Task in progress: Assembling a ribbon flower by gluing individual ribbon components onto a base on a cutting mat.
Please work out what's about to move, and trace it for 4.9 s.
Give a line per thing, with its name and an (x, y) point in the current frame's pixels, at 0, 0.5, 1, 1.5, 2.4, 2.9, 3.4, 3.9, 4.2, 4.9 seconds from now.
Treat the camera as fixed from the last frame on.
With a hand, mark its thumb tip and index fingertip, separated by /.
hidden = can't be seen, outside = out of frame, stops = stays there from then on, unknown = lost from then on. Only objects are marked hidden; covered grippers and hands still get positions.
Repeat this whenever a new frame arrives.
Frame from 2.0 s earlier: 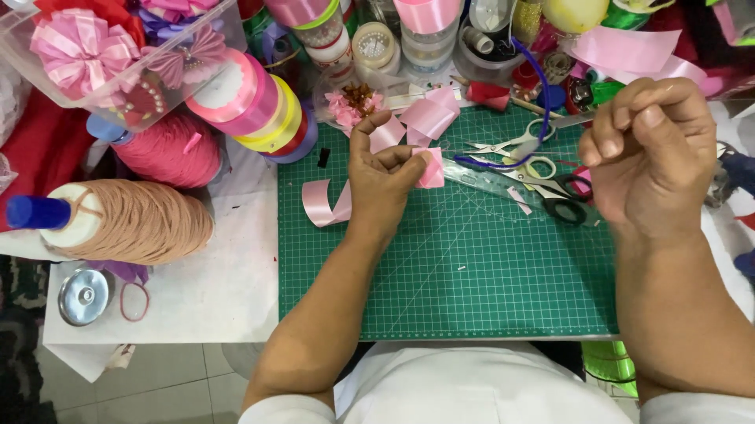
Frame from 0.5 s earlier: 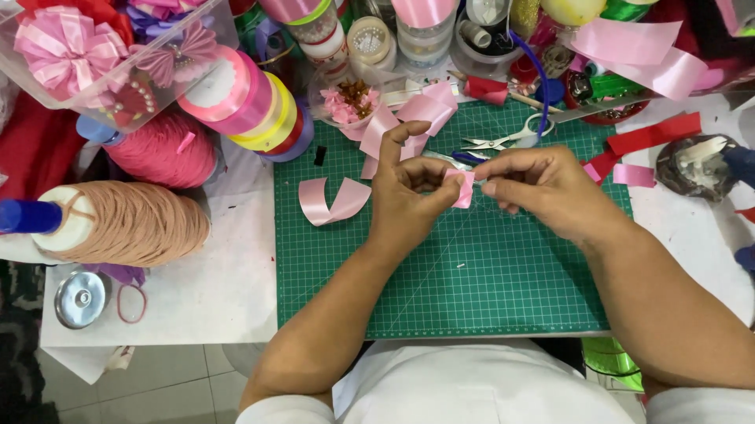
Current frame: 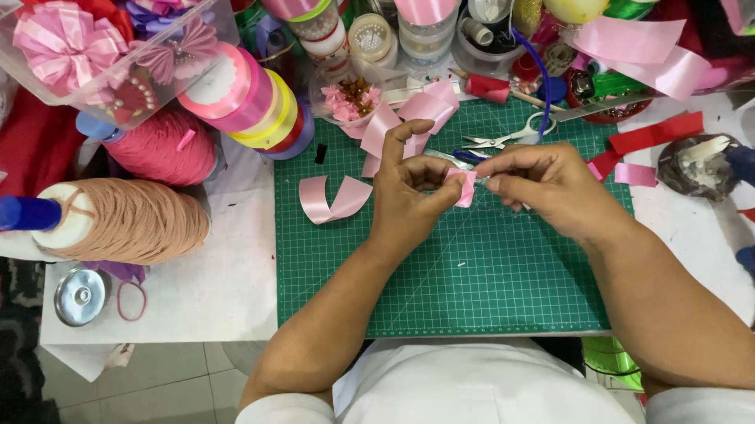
left hand: (461, 179)/(431, 124) (462, 181)/(438, 128) (469, 185)/(447, 130) (471, 188)/(451, 133) (463, 187)/(443, 131) (463, 187)/(443, 131) (465, 187)/(445, 132) (468, 188)/(450, 134) (465, 181)/(446, 134) (464, 185)/(443, 144)

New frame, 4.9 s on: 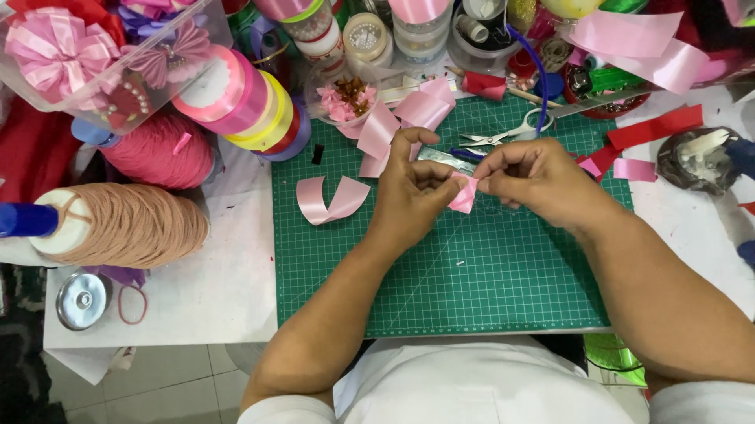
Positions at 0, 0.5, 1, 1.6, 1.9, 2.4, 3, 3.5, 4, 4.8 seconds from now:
left hand: (461, 184)/(439, 143) (464, 186)/(471, 171) (468, 184)/(471, 170) (467, 179)/(462, 142) (462, 173)/(449, 123) (463, 171)/(435, 118) (461, 171)/(411, 113) (462, 174)/(406, 106) (456, 174)/(415, 111) (451, 172)/(414, 106)
right hand: (484, 188)/(476, 183) (481, 193)/(478, 189) (479, 192)/(477, 189) (479, 183)/(477, 177) (479, 184)/(476, 175) (472, 181)/(468, 167) (470, 181)/(465, 167) (472, 178)/(466, 168) stops

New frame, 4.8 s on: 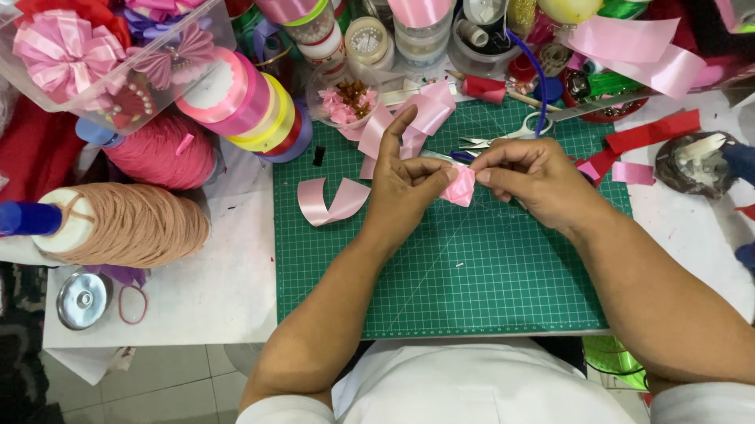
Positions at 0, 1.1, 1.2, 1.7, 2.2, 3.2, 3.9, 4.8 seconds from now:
left hand: (451, 173)/(415, 108) (454, 175)/(412, 106) (454, 173)/(407, 102) (450, 173)/(398, 105) (452, 174)/(400, 110) (445, 173)/(403, 117) (455, 175)/(412, 119) (458, 170)/(417, 121)

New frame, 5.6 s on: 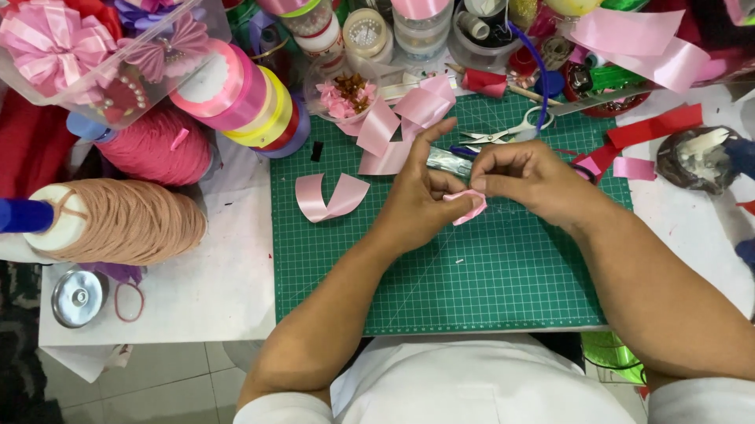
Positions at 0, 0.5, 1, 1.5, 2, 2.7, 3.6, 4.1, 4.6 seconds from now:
small folded pink ribbon petal: (470, 206) (472, 222) (454, 225) (441, 213) (442, 213) (440, 211) (429, 204) stops
left hand: (478, 202)/(451, 123) (475, 224)/(475, 137) (464, 226)/(476, 147) (453, 214)/(456, 137) (446, 217)/(456, 139) (443, 216)/(454, 139) (437, 208)/(443, 128) (438, 212)/(441, 123) (438, 209)/(432, 116)
right hand: (471, 185)/(470, 188) (517, 119)/(516, 128) (618, 52)/(617, 61) (560, 96)/(554, 100) (473, 188)/(456, 168) (459, 196)/(454, 198) (449, 201)/(438, 193) (445, 200)/(440, 196) (447, 195)/(442, 195)

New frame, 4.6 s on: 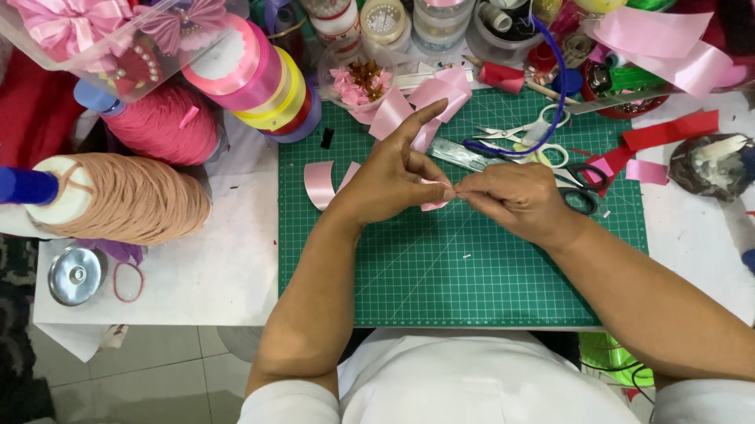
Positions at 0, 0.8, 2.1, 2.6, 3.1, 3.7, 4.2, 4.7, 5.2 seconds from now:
small folded pink ribbon petal: (438, 196) (453, 173) (451, 171) (462, 176) (460, 178) (459, 177) (460, 177) (412, 143) (422, 150)
sewing needle with thread: hidden hidden hidden hidden hidden (480, 170) (479, 167) (590, 99) (714, 52)
left hand: (449, 202)/(449, 107) (449, 181)/(434, 93) (481, 187)/(484, 135) (472, 174)/(476, 161) (471, 171)/(470, 167) (472, 175)/(474, 175) (468, 177)/(470, 177) (418, 133)/(416, 135) (430, 139)/(426, 141)
right hand: (458, 188)/(454, 188) (475, 172)/(471, 170) (475, 175)/(473, 173) (480, 169)/(472, 164) (475, 170)/(470, 165) (486, 169)/(479, 170) (488, 167)/(482, 166) (603, 85)/(607, 91) (680, 49)/(695, 60)

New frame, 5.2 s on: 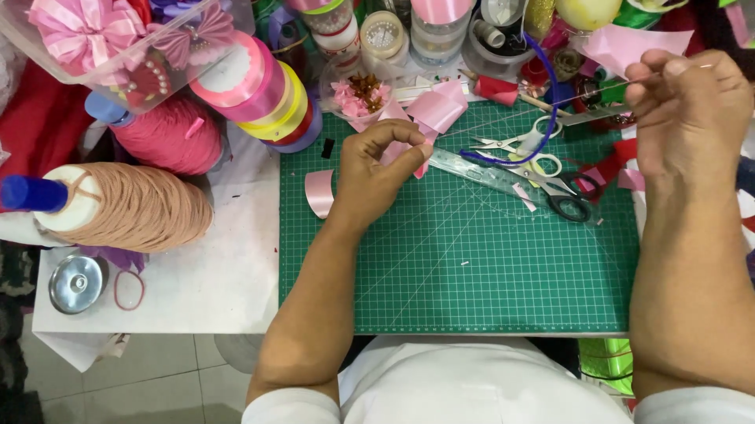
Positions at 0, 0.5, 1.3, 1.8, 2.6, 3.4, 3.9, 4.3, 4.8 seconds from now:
small folded pink ribbon petal: (421, 159) (454, 172) (465, 171) (468, 173) (468, 170) (463, 169) (467, 168) (470, 165) (484, 176)
sewing needle with thread: (696, 67) (477, 173) (477, 178) (479, 178) (479, 173) (476, 175) (474, 174) (474, 172) hidden
left hand: (429, 148)/(424, 150) (458, 166)/(459, 160) (470, 172)/(468, 167) (473, 173)/(472, 166) (470, 165)/(473, 160) (468, 164)/(470, 160) (468, 165)/(471, 159) (469, 164)/(471, 159) (475, 171)/(480, 167)
right hand: (665, 64)/(679, 74) (485, 175)/(479, 165) (482, 183)/(475, 170) (484, 183)/(476, 171) (481, 177)/(478, 167) (480, 178)/(472, 166) (478, 174)/(476, 167) (478, 172)/(476, 165) (479, 169)/(493, 163)

